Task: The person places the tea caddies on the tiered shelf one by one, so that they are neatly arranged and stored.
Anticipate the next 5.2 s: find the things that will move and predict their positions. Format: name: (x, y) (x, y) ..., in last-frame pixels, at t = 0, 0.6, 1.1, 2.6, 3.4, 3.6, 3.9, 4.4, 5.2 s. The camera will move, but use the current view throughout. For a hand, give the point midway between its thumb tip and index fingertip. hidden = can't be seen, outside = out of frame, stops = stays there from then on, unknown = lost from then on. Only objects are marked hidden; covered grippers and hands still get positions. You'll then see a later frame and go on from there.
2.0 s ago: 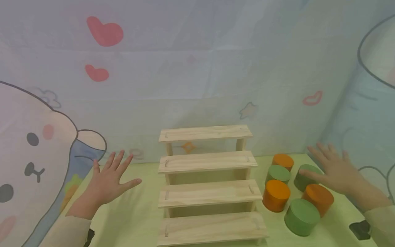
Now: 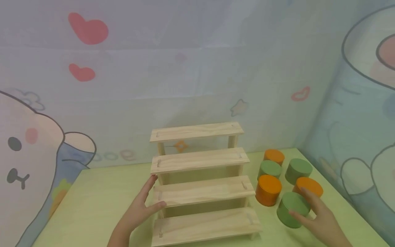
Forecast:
green round tea caddy: (293, 210) (293, 209) (293, 210) (289, 171) (243, 146) (232, 144) (216, 144) (196, 149) (187, 152)
right hand: (287, 193) (286, 194) (288, 195) (283, 161) (238, 137) (228, 135) (212, 135) (192, 140) (182, 142)

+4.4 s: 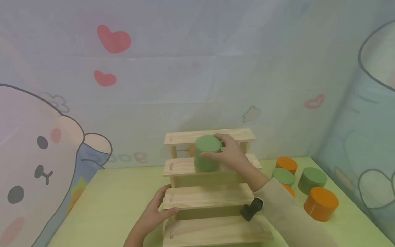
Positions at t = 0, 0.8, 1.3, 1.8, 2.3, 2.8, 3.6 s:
green round tea caddy: (207, 153) (198, 156) stops
right hand: (204, 144) (194, 146) (193, 146) (195, 145) (209, 136) (248, 131) (313, 154)

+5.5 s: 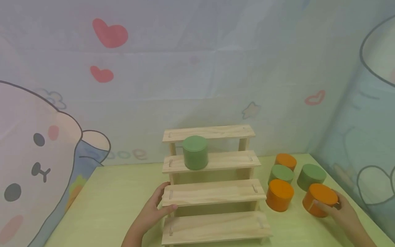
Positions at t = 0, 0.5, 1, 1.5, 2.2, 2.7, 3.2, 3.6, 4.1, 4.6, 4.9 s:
orange round tea caddy: (320, 200) (321, 196) (320, 179) (306, 165) (282, 152) (263, 148) (248, 146) (238, 146) (231, 148) (228, 150) (228, 150)
right hand: (315, 190) (316, 185) (312, 168) (302, 156) (276, 144) (258, 140) (243, 138) (234, 138) (226, 140) (223, 142) (223, 142)

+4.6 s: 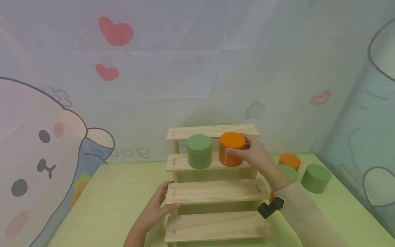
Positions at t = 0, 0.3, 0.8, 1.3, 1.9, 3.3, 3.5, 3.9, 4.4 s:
orange round tea caddy: (272, 197) (272, 197) (272, 197) (272, 197) (272, 197) (272, 197) (289, 194) (287, 195) (286, 195)
right hand: (227, 141) (227, 141) (231, 138) (248, 138) (275, 149) (286, 183) (284, 184) (281, 185) (280, 185)

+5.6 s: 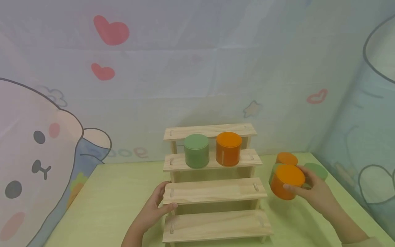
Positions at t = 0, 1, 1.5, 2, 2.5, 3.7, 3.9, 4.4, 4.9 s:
orange round tea caddy: (287, 182) (260, 181) (237, 179) (219, 181) (207, 184) (202, 184) stops
right hand: (284, 172) (257, 169) (235, 168) (218, 170) (206, 173) (201, 173) (201, 173) (212, 169) (239, 160)

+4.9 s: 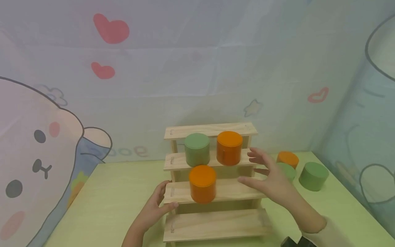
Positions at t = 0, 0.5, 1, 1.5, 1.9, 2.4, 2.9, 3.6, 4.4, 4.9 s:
green round tea caddy: (287, 173) (287, 173) (287, 173) (287, 173) (287, 173) (281, 176) (282, 177) (288, 168) (283, 162) (262, 170)
right hand: (240, 160) (271, 152) (285, 149) (284, 153) (280, 159) (279, 165) (278, 167) (285, 159) (281, 151) (261, 158)

